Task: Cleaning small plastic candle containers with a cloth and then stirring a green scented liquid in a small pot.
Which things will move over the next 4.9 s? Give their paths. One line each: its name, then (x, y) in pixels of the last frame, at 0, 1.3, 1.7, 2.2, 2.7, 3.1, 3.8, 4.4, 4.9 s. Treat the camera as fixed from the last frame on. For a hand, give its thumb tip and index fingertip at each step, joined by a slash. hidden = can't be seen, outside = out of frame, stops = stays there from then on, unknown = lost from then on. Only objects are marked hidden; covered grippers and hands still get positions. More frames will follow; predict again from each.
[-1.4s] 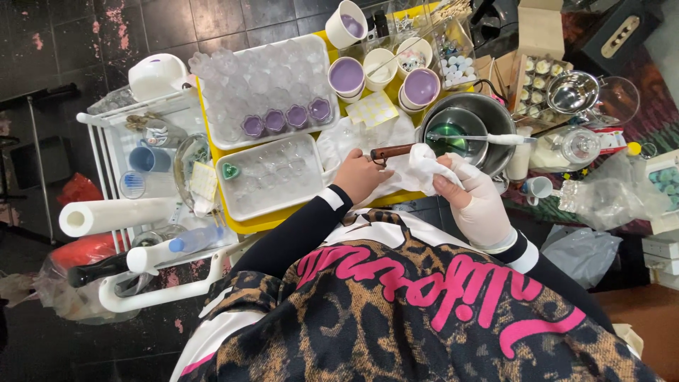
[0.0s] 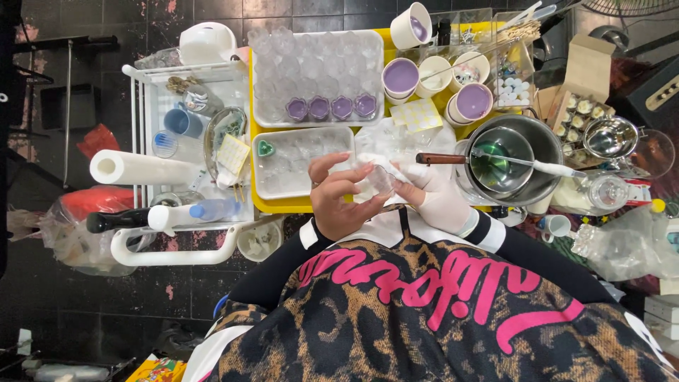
white wiping cloth: (390, 170) (383, 164) (379, 181) (383, 181) (374, 178) (362, 177) (368, 187) stops
small clear plastic candle container: (377, 179) (362, 185) (364, 197) (360, 187) (356, 197) (307, 187) (286, 193) (285, 187) (277, 189)
left hand: (387, 192)/(354, 187) (376, 211)/(349, 149) (379, 215)/(368, 184) (378, 203)/(352, 181) (375, 214)/(360, 185) (316, 193)/(304, 173) (298, 191)/(286, 197) (296, 190)/(281, 182) (290, 188)/(270, 181)
right hand: (398, 186)/(388, 167) (407, 200)/(378, 186) (396, 209)/(373, 202) (396, 190)/(376, 181) (388, 203)/(369, 199) (377, 193)/(358, 186) (382, 200)/(366, 193) stops

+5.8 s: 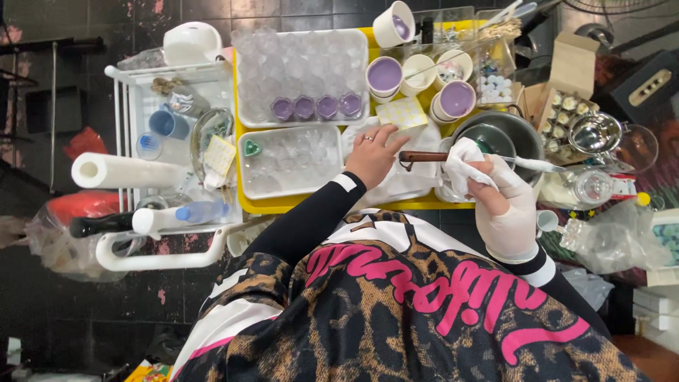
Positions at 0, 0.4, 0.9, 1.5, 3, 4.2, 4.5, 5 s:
white wiping cloth: (463, 168) (466, 168) (464, 159) (380, 161) (376, 178) (385, 182) (386, 183) (391, 184)
small clear plastic candle container: hidden hidden (380, 149) (352, 179) (365, 189) (287, 192) (287, 187) hidden
left hand: (391, 159)/(405, 139) (389, 156)/(403, 135) (389, 161)/(388, 127) (349, 190)/(330, 148) (375, 212)/(363, 205) (299, 190)/(288, 187) (300, 194)/(298, 192) (280, 194)/(286, 197)
right hand: (475, 185)/(466, 168) (475, 186)/(468, 170) (473, 175)/(464, 160) (391, 191)/(373, 176) (394, 180)/(363, 167) (406, 186)/(385, 170) (406, 187)/(386, 174) (412, 189)/(392, 174)

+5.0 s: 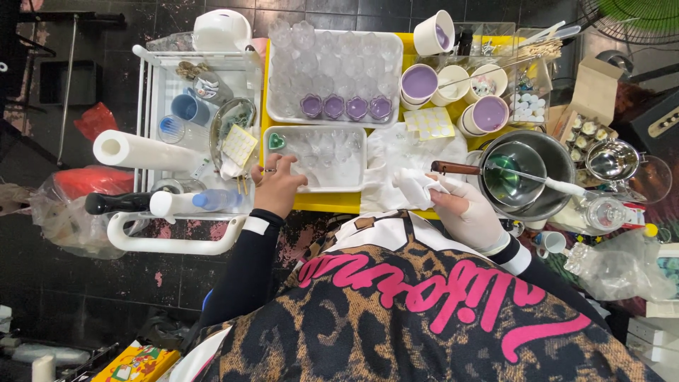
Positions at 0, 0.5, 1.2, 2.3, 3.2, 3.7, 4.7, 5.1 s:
white wiping cloth: (415, 187) (410, 188) (407, 190) (409, 189) (431, 184) (490, 181) (418, 174) (385, 193)
left hand: (296, 186)/(302, 190) (318, 188)/(312, 187) (297, 181)/(302, 185) (315, 184)/(302, 166) (326, 173)/(307, 145) (422, 181)/(425, 169) (387, 194)/(355, 168) (406, 193)/(374, 177)
right hand: (436, 194)/(416, 176) (432, 194)/(413, 177) (427, 197)/(407, 182) (430, 197)/(409, 181) (445, 194)/(423, 177) (515, 192)/(496, 172) (433, 179)/(412, 162) (405, 202)/(384, 188)

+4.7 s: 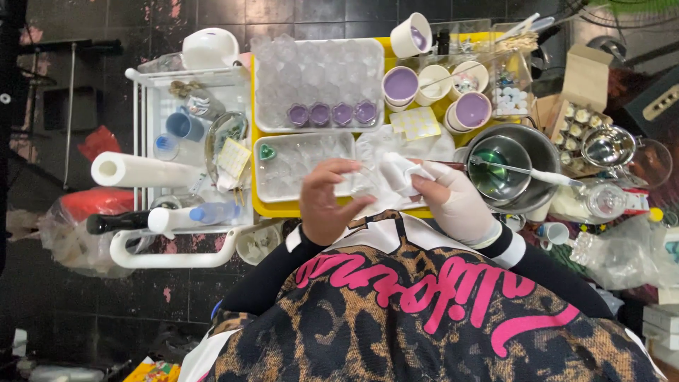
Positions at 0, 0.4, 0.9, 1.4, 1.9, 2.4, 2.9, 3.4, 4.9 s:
white wiping cloth: (401, 175) (372, 196) (399, 178) (395, 169) (379, 192) (380, 181) (396, 200) (383, 196) (388, 190)
small clear plastic candle container: (360, 184) (361, 189) (371, 191) (372, 190) (365, 204) (368, 190) (369, 203) (367, 199) (269, 191)
left hand: (371, 197)/(338, 173) (389, 195)/(353, 181) (395, 209)/(358, 175) (389, 210)/(368, 170) (383, 225)/(368, 201) (380, 206)/(358, 167) (392, 221)/(375, 189) (382, 215)/(366, 180) (284, 187)/(271, 186)
right hand: (416, 180)/(396, 164) (391, 204)/(371, 191) (429, 206)/(404, 190) (397, 205)/(382, 186) (388, 202)/(373, 201) (387, 206)/(369, 187) (397, 207)/(386, 203) (389, 208)/(379, 199) (398, 196)/(391, 189)

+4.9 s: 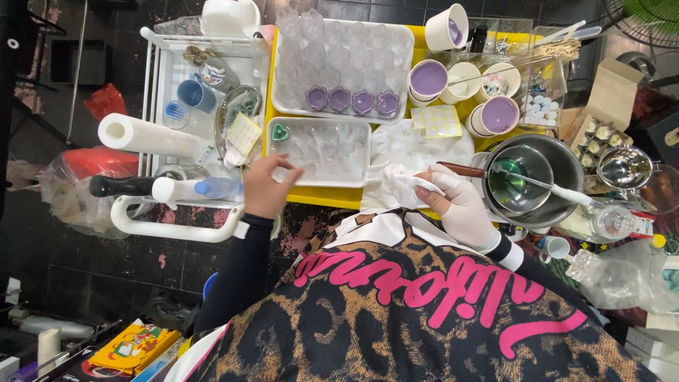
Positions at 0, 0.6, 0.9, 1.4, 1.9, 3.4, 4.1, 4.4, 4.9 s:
white wiping cloth: (410, 185) (406, 189) (405, 189) (414, 190) (460, 177) (398, 186) (417, 160) (409, 157) (417, 189)
small clear plastic candle container: (283, 173) (315, 177) (316, 176) hidden hidden hidden hidden hidden hidden
small clear plastic candle container: hidden hidden hidden hidden hidden (388, 177) (390, 187) (391, 190) (393, 194)
left hand: (298, 169)/(285, 168) (332, 180)/(323, 177) (330, 181)/(323, 175) (314, 183)/(319, 172) (371, 174)/(372, 168) (397, 192)/(383, 196) (403, 211)/(391, 158) (405, 205)/(393, 169) (411, 213)/(403, 181)
right hand: (419, 192)/(412, 184) (415, 195)/(408, 190) (417, 195)/(409, 189) (424, 196)/(417, 189) (488, 185)/(480, 167) (411, 188)/(396, 196) (424, 203)/(403, 181) (418, 206)/(397, 180) (420, 197)/(410, 197)

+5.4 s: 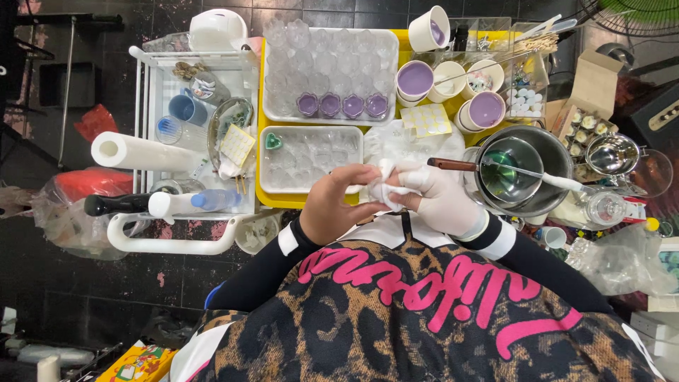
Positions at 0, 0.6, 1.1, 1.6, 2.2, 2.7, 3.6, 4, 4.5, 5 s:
white wiping cloth: (384, 186) (387, 191) (407, 184) (401, 193) (385, 195) (420, 177) (450, 189) (451, 188) (467, 183) (506, 193)
small clear plastic candle container: (371, 192) (369, 196) (372, 196) (378, 192) (363, 192) (337, 174) (330, 178) hidden hidden hidden
left hand: (383, 209)/(366, 172) (386, 214)/(372, 178) (379, 219)/(360, 166) (391, 214)/(376, 173) (379, 208)/(351, 137) (354, 190)/(338, 150) (347, 184)/(331, 182) (353, 178)/(329, 178) (347, 168)/(336, 173) (418, 166)/(426, 160)
right hand: (388, 198)/(378, 192) (395, 201)/(384, 197) (423, 177)/(409, 171) (403, 198)/(396, 198) (400, 211)/(388, 207) (434, 163)/(427, 158) (473, 175)/(466, 166) (472, 174)/(465, 167) (494, 170)/(483, 162) (544, 185)/(535, 175)

